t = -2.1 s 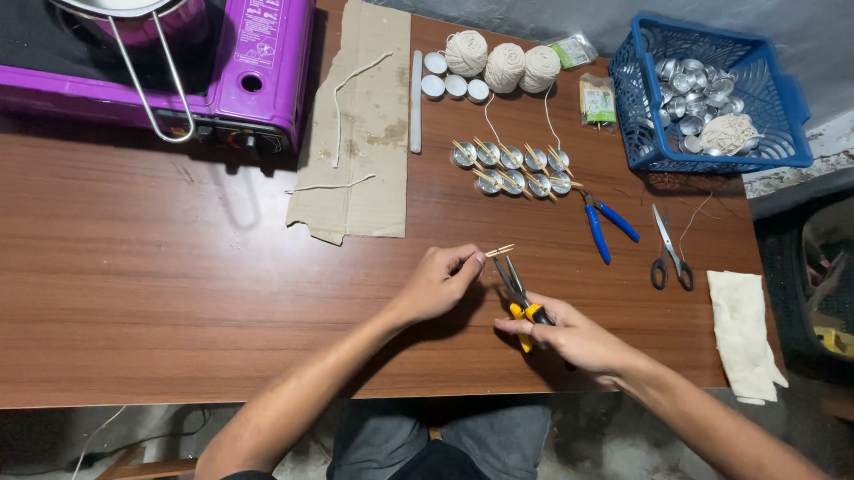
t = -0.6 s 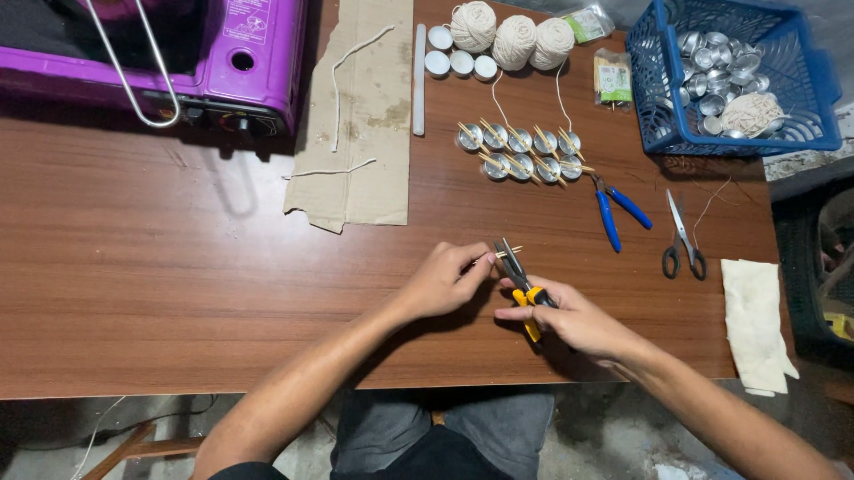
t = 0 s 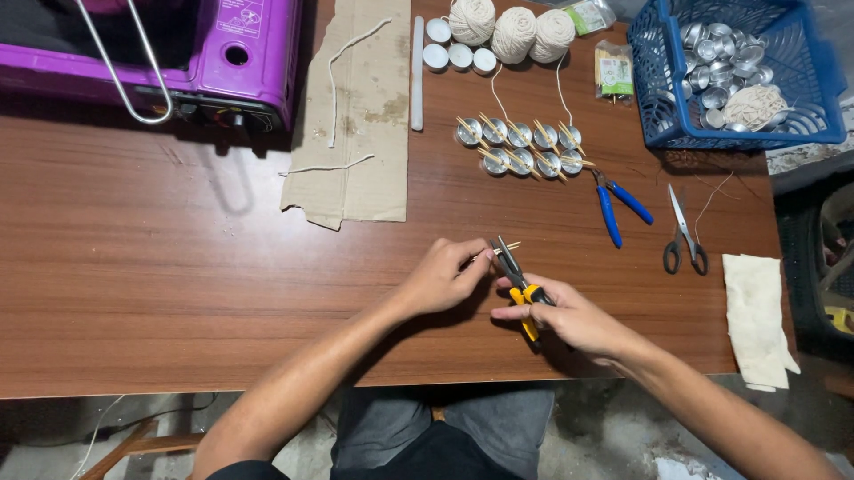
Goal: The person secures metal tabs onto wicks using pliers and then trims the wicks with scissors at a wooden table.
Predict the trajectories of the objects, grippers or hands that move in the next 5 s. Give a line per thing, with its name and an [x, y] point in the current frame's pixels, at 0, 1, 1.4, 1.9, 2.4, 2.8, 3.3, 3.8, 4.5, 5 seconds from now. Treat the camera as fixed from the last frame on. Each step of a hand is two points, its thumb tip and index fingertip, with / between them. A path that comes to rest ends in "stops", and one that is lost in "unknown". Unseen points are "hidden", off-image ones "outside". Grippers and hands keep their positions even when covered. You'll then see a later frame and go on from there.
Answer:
yellow and black needle-nose pliers: [522, 288] [518, 292] [517, 298] [518, 297] [519, 292] [522, 299] [592, 259] [541, 250] [519, 247] [511, 254]
wick with metal tab and toothpicks: [503, 249] [499, 250] [505, 255] [504, 258] [498, 253] [497, 254] [505, 252] [495, 257] [487, 250] [482, 250]
left hand: [491, 256]/[481, 273] [494, 255]/[482, 273] [497, 260]/[488, 277] [498, 263]/[487, 282] [486, 258]/[478, 277] [486, 259]/[480, 279] [488, 256]/[488, 276] [484, 259]/[480, 282] [477, 251]/[475, 271] [476, 247]/[471, 266]
right hand: [533, 316]/[494, 282] [518, 311]/[496, 292] [505, 322]/[498, 314] [497, 308]/[501, 319] [505, 311]/[491, 307] [517, 327]/[495, 317] [551, 270]/[551, 260] [505, 263]/[506, 249] [493, 257]/[490, 246] [482, 259]/[488, 246]

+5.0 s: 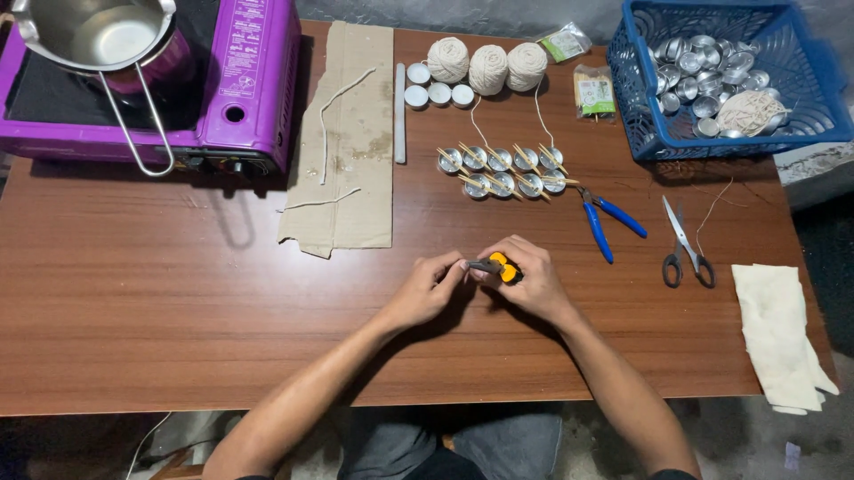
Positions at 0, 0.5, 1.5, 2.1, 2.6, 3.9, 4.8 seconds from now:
yellow and black needle-nose pliers: [499, 268] [495, 277] [502, 280] [527, 238] [522, 242] stops
left hand: [467, 263]/[463, 282] [468, 261]/[465, 280] [462, 265]/[461, 285] [459, 262]/[461, 284] [461, 261]/[463, 283] [478, 275]/[474, 293] [475, 279]/[467, 297]
right hand: [475, 275]/[480, 262] [476, 268]/[477, 262] [475, 275]/[477, 252] [507, 243]/[530, 227] [503, 246]/[521, 228] [487, 273]/[478, 269] [481, 277]/[477, 277]

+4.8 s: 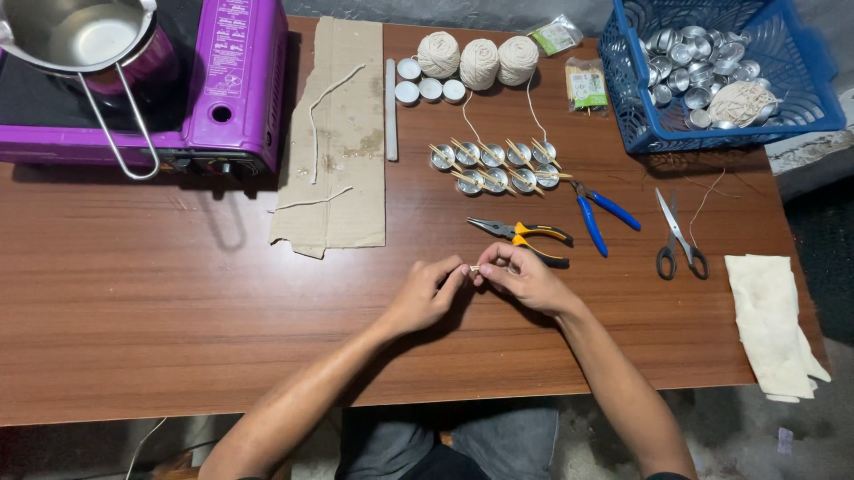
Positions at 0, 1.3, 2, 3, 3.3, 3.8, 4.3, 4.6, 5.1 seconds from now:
yellow and black needle-nose pliers: [518, 233] [518, 233] [517, 235] [546, 231] [536, 246] [535, 247] [517, 260] [514, 262] [512, 269]
wick with metal tab and toothpicks: [474, 269] [472, 267] [475, 258] [464, 249] [471, 256] [475, 261] [485, 275] stops
left hand: [469, 268]/[462, 286] [464, 273]/[461, 285] [463, 261]/[461, 278] [449, 253]/[453, 270] [456, 262]/[455, 276] [458, 270]/[456, 280] [467, 280]/[459, 290] [467, 281]/[458, 292] [466, 274]/[465, 295]
right hand: [476, 265]/[471, 266] [479, 264]/[474, 272] [506, 259]/[514, 227] [535, 248]/[557, 253] [522, 259]/[549, 257] [518, 264]/[535, 252] [482, 281]/[483, 261] [482, 281]/[486, 267] [487, 283]/[488, 266]

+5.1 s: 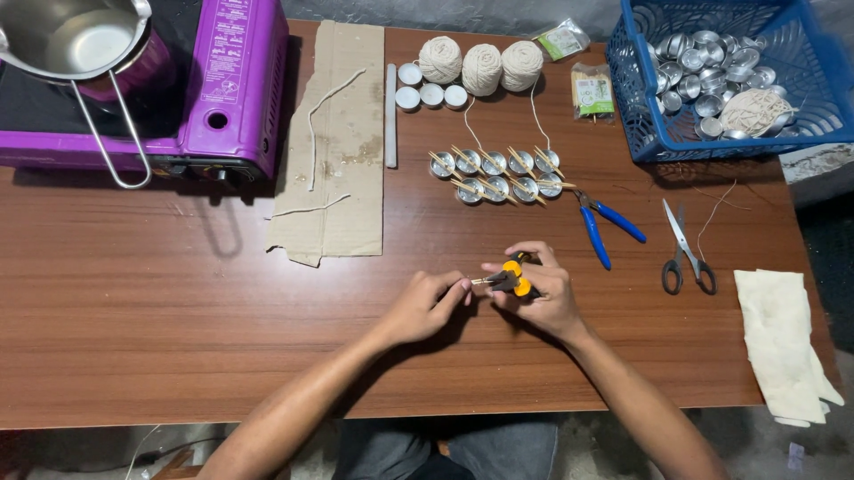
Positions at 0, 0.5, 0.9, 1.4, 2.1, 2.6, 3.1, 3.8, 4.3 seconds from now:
yellow and black needle-nose pliers: [514, 279] [535, 258] [526, 264] stops
wick with metal tab and toothpicks: [480, 281] [469, 264] [475, 269] [476, 270] [475, 272] [476, 273] stops
left hand: [468, 283]/[466, 303] [453, 274]/[454, 282] [460, 279]/[455, 286] [461, 280]/[456, 288] [463, 277]/[456, 291] [462, 276]/[458, 291] [464, 276]/[464, 297] stops
right hand: [488, 292]/[490, 275] [525, 274]/[542, 268] [516, 277]/[537, 273] [516, 278]/[536, 276] [515, 278]/[537, 276] [520, 278]/[540, 278] [521, 273]/[548, 281] stops

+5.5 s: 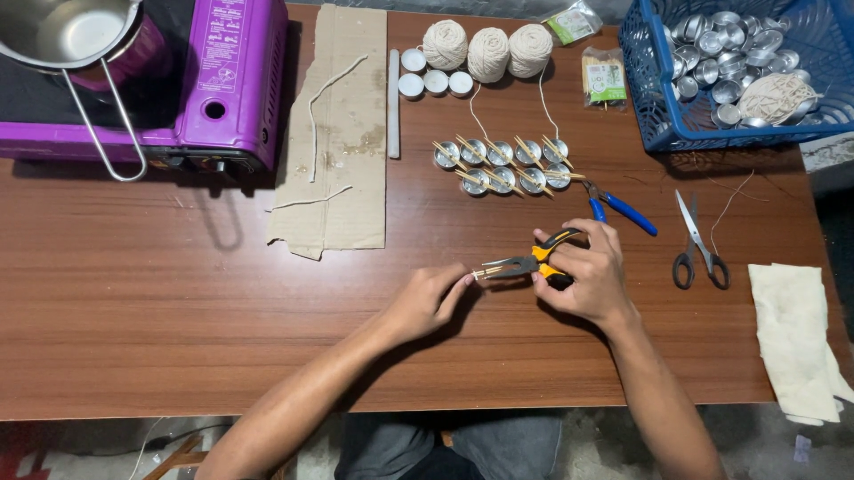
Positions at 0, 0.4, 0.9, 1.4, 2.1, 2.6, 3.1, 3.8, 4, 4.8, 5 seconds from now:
yellow and black needle-nose pliers: [539, 263] [538, 266] [538, 265] [537, 266] [538, 269] [539, 268] [538, 268] [513, 277] [513, 276] [506, 262] [498, 269]
wick with metal tab and toothpicks: [486, 272] [486, 274] [486, 273] [485, 274] [486, 277] [487, 279] [482, 272] [485, 284] [484, 283] [458, 250] [457, 246]
left hand: [470, 277]/[468, 290] [473, 278]/[472, 289] [472, 280]/[472, 291] [473, 279]/[472, 292] [474, 281]/[473, 292] [473, 284]/[472, 295] [468, 278]/[466, 296] [476, 287]/[472, 304] [474, 286]/[472, 303] [445, 255]/[460, 275] [442, 251]/[459, 271]
right hand: [534, 270]/[557, 274] [534, 273]/[558, 279] [533, 271]/[556, 277] [532, 271]/[553, 278] [536, 272]/[557, 279] [533, 274]/[557, 279] [508, 283]/[515, 254] [487, 288]/[492, 281] [484, 291]/[489, 278] [501, 289]/[496, 281] [496, 294]/[498, 294]

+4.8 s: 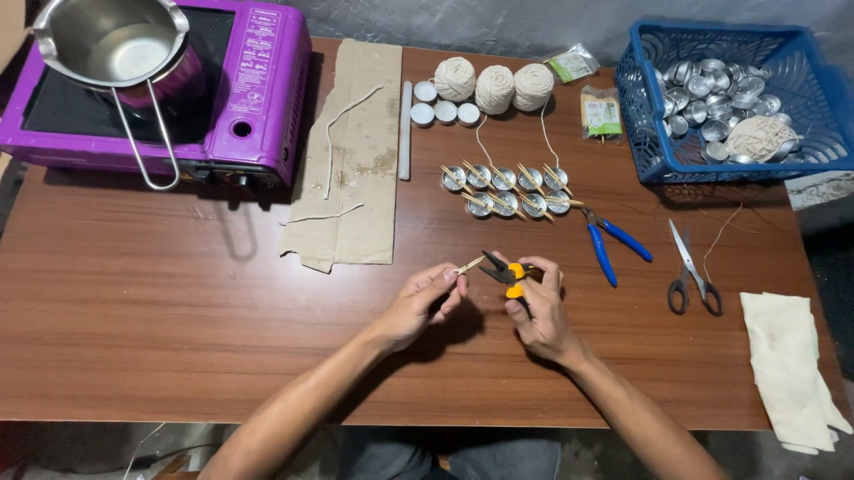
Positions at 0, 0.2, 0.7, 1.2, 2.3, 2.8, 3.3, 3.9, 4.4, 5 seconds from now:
yellow and black needle-nose pliers: [512, 279] [504, 286] stops
right hand: [508, 304]/[502, 298] [502, 309]/[504, 311] [497, 311]/[497, 311] [497, 311]/[502, 316] [497, 310]/[498, 314] [496, 309]/[485, 274] [492, 309]/[487, 276] [491, 308]/[488, 275] [492, 311]/[486, 279] [492, 311]/[484, 291]

